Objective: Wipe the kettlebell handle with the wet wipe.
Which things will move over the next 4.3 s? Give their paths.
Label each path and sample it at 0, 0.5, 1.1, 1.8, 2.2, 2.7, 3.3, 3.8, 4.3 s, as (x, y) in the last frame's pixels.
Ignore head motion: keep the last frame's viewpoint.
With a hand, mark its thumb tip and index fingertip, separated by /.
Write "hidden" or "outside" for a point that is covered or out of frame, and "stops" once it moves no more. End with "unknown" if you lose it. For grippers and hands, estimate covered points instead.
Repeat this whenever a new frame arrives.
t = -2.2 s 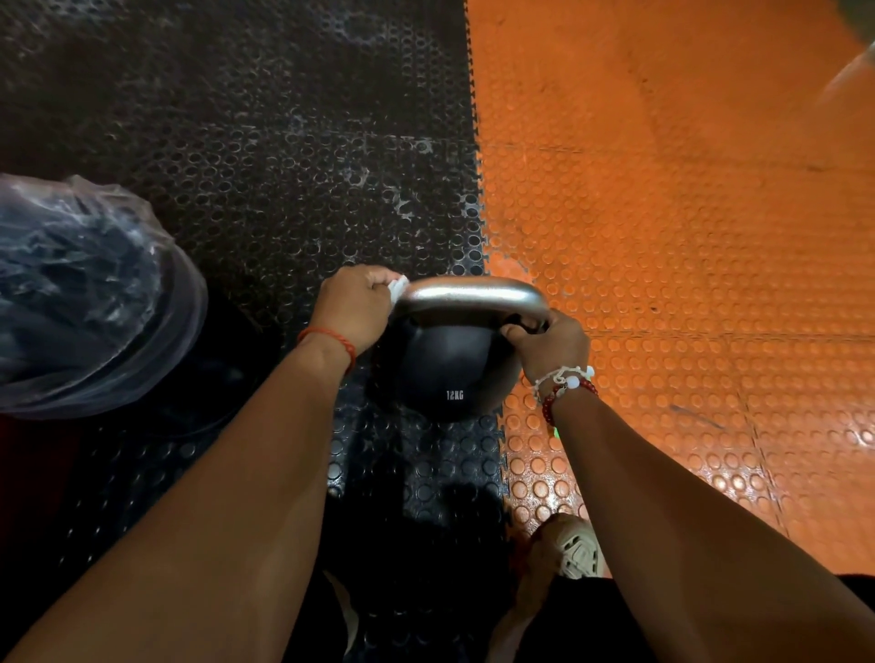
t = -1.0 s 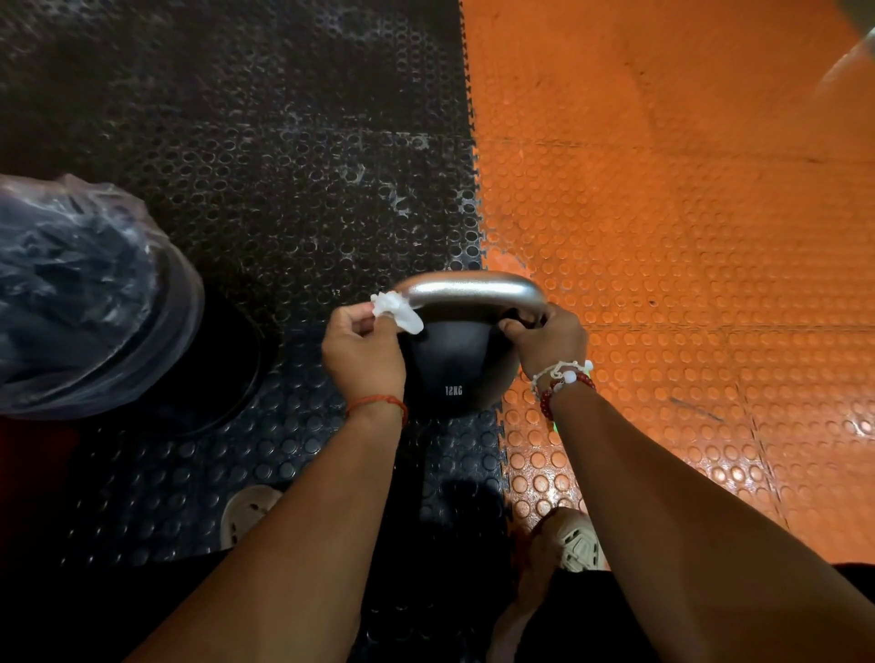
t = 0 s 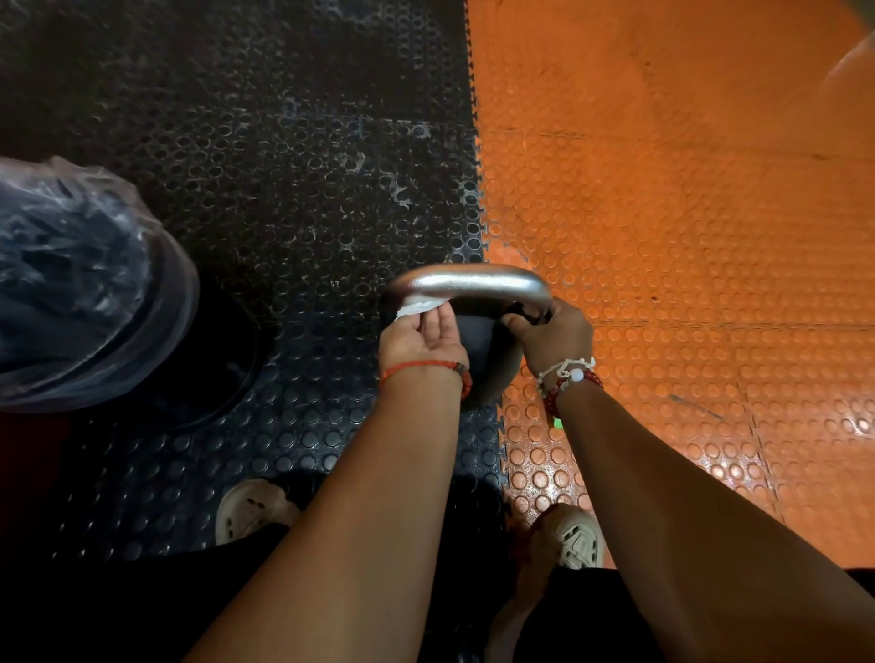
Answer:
white wet wipe: (421, 305) (431, 305) (359, 294) (408, 274) (394, 276) (391, 279) (387, 289) stops
left hand: (425, 308)/(427, 293) (423, 306)/(430, 289) (342, 291)/(347, 282) (404, 276)/(427, 292) (383, 275)/(416, 279) (386, 279)/(412, 279) (375, 288)/(401, 274) (381, 290)/(397, 278) (370, 292)/(388, 275)

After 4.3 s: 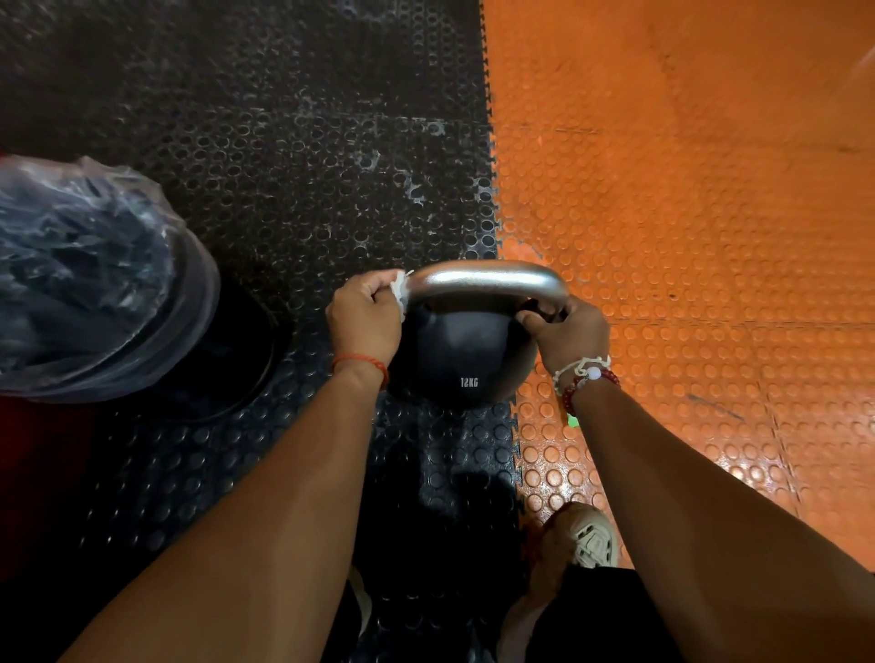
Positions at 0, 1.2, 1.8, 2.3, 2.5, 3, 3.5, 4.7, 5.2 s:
white wet wipe: (401, 290) (404, 294) (418, 307) (419, 307) (418, 308) (423, 309) (420, 315) (426, 314) (425, 310)
left hand: (386, 289)/(403, 271) (391, 300)/(397, 282) (416, 321)/(399, 310) (417, 322)/(403, 311) (411, 323)/(397, 311) (417, 320)/(405, 315) (411, 319)/(402, 315) (389, 335)/(403, 310) (389, 343)/(405, 311)
right hand: (521, 312)/(537, 309) (522, 312)/(536, 313) (522, 313)/(537, 311) (521, 313)/(538, 311) (522, 312)/(537, 311) (520, 312)/(536, 312) (445, 325)/(437, 319) (437, 324)/(421, 313) (437, 321)/(415, 314)

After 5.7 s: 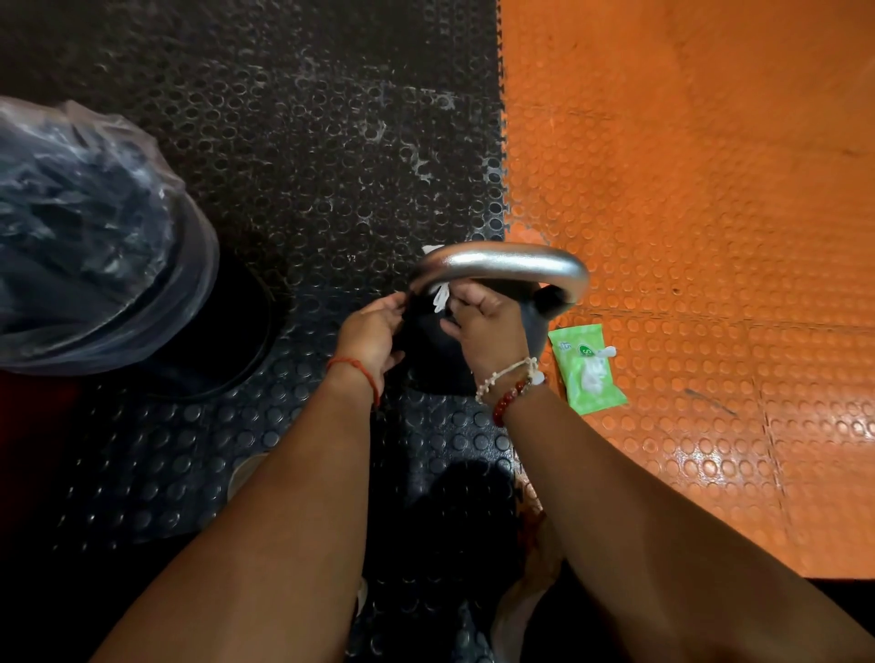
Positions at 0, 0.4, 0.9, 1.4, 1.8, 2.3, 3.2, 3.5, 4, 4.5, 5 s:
white wet wipe: (439, 293) (441, 289) (442, 290) (432, 250) (429, 252) (417, 250) (410, 265) (405, 275) (404, 289) (406, 297) (411, 301)
left hand: (397, 322)/(418, 296) (402, 290)/(419, 295) (403, 287)/(419, 293) (405, 287)/(417, 290) (405, 286)/(416, 290) (377, 271)/(391, 240) (396, 283)/(426, 273) (390, 291)/(412, 292) (401, 304)/(418, 284) (407, 305)/(420, 299) (415, 312)/(429, 293)
right hand: (453, 304)/(433, 290) (451, 303)/(432, 293) (454, 303)/(436, 289) (451, 302)/(435, 292) (451, 304)/(438, 290) (446, 304)/(436, 292) (494, 316)/(495, 283) stops

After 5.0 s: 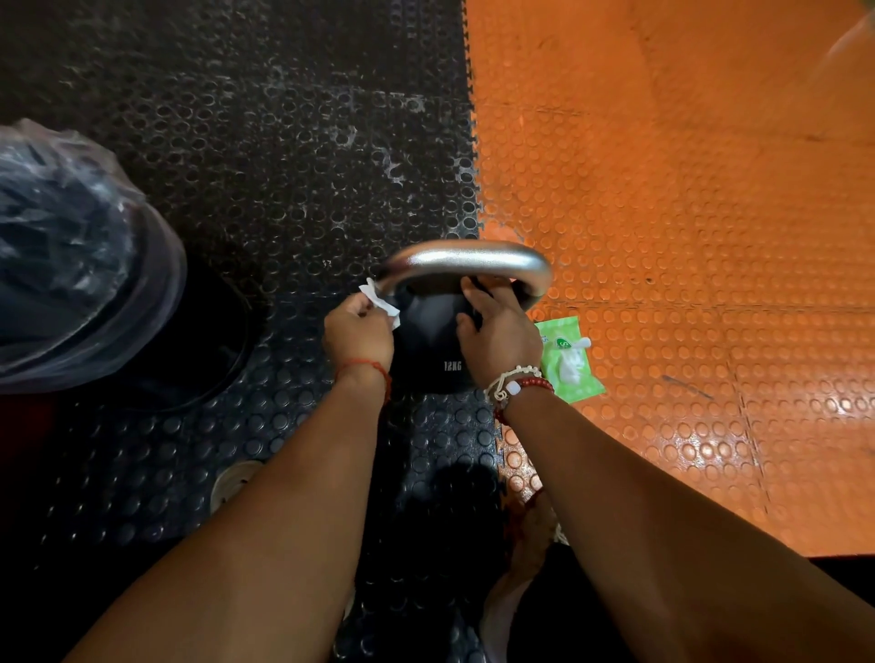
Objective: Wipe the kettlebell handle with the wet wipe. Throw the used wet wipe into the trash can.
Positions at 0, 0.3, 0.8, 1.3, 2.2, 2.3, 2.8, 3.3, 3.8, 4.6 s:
white wet wipe: (381, 302) (384, 302) (396, 304) (397, 304) (405, 300) (404, 300) (404, 299) (407, 298) (413, 302) outside
left hand: (386, 313)/(399, 293) (392, 314)/(393, 301) (406, 310)/(383, 300) (404, 308)/(391, 306) (367, 327)/(378, 308) (370, 320)/(383, 307) (397, 327)/(384, 308) (397, 326)/(380, 307) (357, 302)/(379, 289) outside
right hand: (463, 312)/(465, 277) (464, 313)/(465, 277) (463, 313)/(465, 277) (463, 313)/(465, 278) (418, 301)/(412, 288) (415, 301)/(406, 295) (418, 300)/(402, 292) (404, 294)/(404, 294) (422, 304)/(420, 298) outside

